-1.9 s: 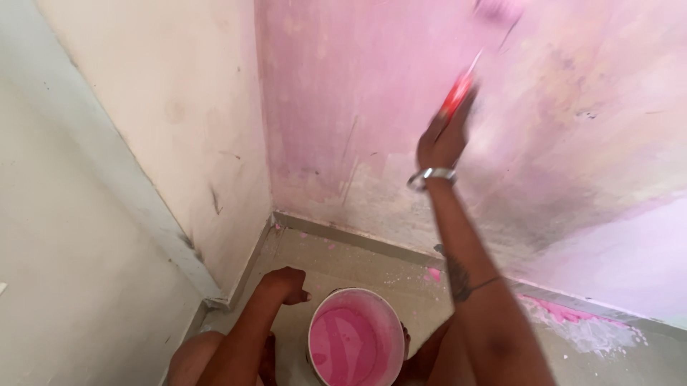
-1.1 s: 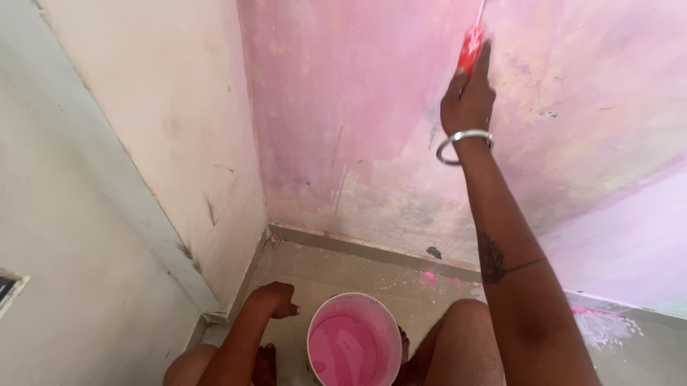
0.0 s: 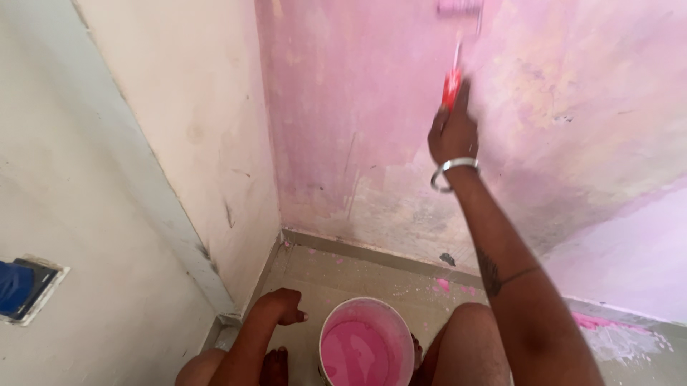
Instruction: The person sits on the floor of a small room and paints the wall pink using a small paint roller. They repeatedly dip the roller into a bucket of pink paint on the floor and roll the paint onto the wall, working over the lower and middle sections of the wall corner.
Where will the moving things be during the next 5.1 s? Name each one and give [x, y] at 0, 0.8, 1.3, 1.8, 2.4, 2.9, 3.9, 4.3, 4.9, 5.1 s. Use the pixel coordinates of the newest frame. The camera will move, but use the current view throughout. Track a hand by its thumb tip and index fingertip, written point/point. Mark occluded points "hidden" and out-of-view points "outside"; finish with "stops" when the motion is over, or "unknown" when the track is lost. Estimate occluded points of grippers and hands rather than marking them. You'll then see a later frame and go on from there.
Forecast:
small paint roller with red handle: [454, 73] [385, 101] [336, 118] [323, 91] [333, 82] [306, 35] [325, 22] [326, 93] [325, 110] [306, 56]
left hand: [306, 320]/[293, 305] [312, 317]/[296, 309] [315, 310]/[301, 303] [316, 306]/[303, 299] stops
right hand: [445, 109]/[474, 76] [383, 136]/[400, 103] [334, 147]/[348, 117] [321, 126]/[339, 94] [333, 116]/[349, 81] [312, 76]/[323, 35] [351, 46]/[336, 11] [335, 127]/[339, 89] [328, 140]/[334, 105] [314, 93]/[324, 54]

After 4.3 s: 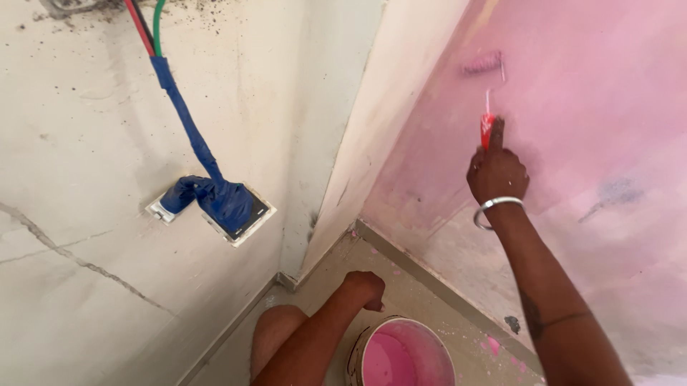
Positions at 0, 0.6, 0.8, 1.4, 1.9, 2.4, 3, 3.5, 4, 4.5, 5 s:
small paint roller with red handle: [487, 116] [474, 132] [485, 73] [448, 116] [467, 85] [484, 64] [494, 36] [453, 268] [446, 385] outside [410, 360]
left hand: [383, 313]/[370, 299] [380, 316]/[368, 302] [383, 313]/[371, 300] [384, 313]/[372, 301] [384, 312]/[373, 300] [382, 310]/[371, 298] [383, 311]/[372, 299] [365, 315]/[352, 302] [380, 332]/[366, 314] [382, 341]/[375, 316] [365, 332]/[355, 312]
right hand: [480, 153]/[502, 117] [463, 162]/[488, 130] [473, 111]/[507, 77] [431, 138]/[442, 137] [442, 109]/[450, 120] [455, 89]/[461, 100] [470, 68]/[473, 83] [453, 292]/[449, 293] outside outside [414, 370]/[414, 362]

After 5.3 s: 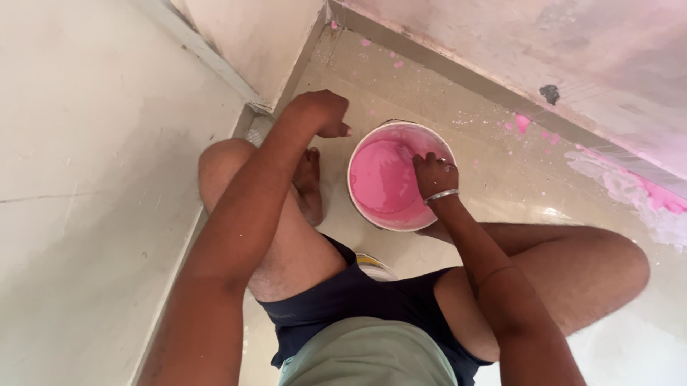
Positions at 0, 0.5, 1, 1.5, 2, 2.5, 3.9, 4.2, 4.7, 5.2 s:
small paint roller with red handle: [415, 157] [432, 173] [438, 182] [450, 180] [576, 86] hidden outside outside hidden hidden
left hand: [347, 136]/[334, 119] [367, 134]/[352, 119] [361, 132]/[347, 119] [362, 120]/[353, 97] [365, 25]/[351, 1] [367, 122]/[359, 98] [357, 128]/[351, 102] [357, 128]/[351, 101] [354, 128]/[347, 102] [353, 130]/[346, 105]
right hand: [421, 166]/[419, 158] [454, 184]/[443, 176] [457, 203]/[446, 190] [463, 181]/[472, 176] [597, 132]/[588, 130] unknown

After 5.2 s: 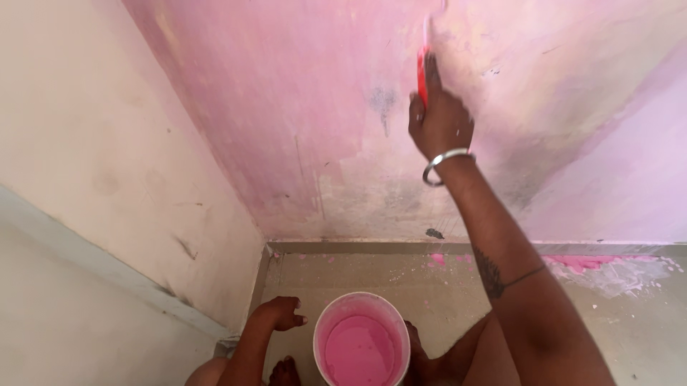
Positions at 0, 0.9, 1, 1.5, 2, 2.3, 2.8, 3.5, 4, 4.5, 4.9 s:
small paint roller with red handle: [424, 51] [405, 82] [405, 44] [394, 129] [385, 156] [381, 197] [378, 180] [373, 197] [373, 188] [368, 274] [376, 357]
right hand: [416, 97]/[436, 52] [399, 124]/[416, 78] [400, 92]/[417, 42] [388, 162]/[405, 127] [378, 188]/[392, 158] [373, 221]/[385, 192] [370, 211]/[383, 182] [364, 224]/[377, 195] [367, 218]/[377, 186] [388, 301]/[380, 273] [391, 371]/[382, 353]

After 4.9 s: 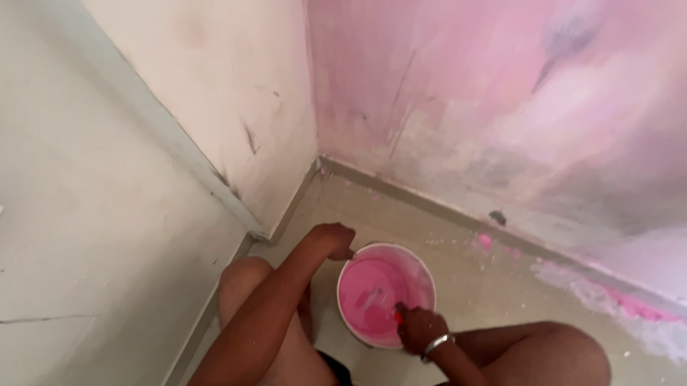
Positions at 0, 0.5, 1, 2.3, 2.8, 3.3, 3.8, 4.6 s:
small paint roller with red handle: [393, 311] [392, 296] [399, 292] [420, 310] [429, 312] [430, 314] [432, 310] [424, 291]
left hand: [351, 260]/[342, 246] [345, 249]/[339, 233] [335, 254]/[324, 238] [352, 257]/[340, 243] [350, 258]/[339, 245] stops
right hand: [403, 330]/[400, 309] [401, 306]/[389, 291] [403, 295]/[401, 293] [439, 317]/[424, 306] [450, 323]/[434, 309] [450, 325]/[434, 310] [451, 321]/[436, 308] [446, 311]/[443, 295]

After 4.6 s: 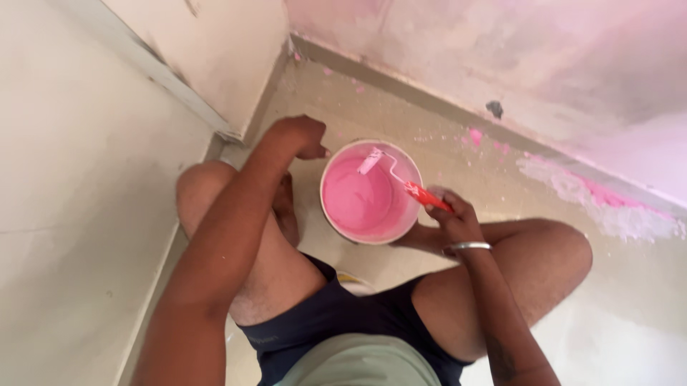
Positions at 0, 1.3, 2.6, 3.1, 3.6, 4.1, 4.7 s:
small paint roller with red handle: [409, 188] hidden outside outside outside outside outside
left hand: [325, 157]/[313, 141] [323, 149]/[313, 126] [331, 144]/[323, 123] [328, 146]/[319, 123] [320, 148]/[312, 127] stops

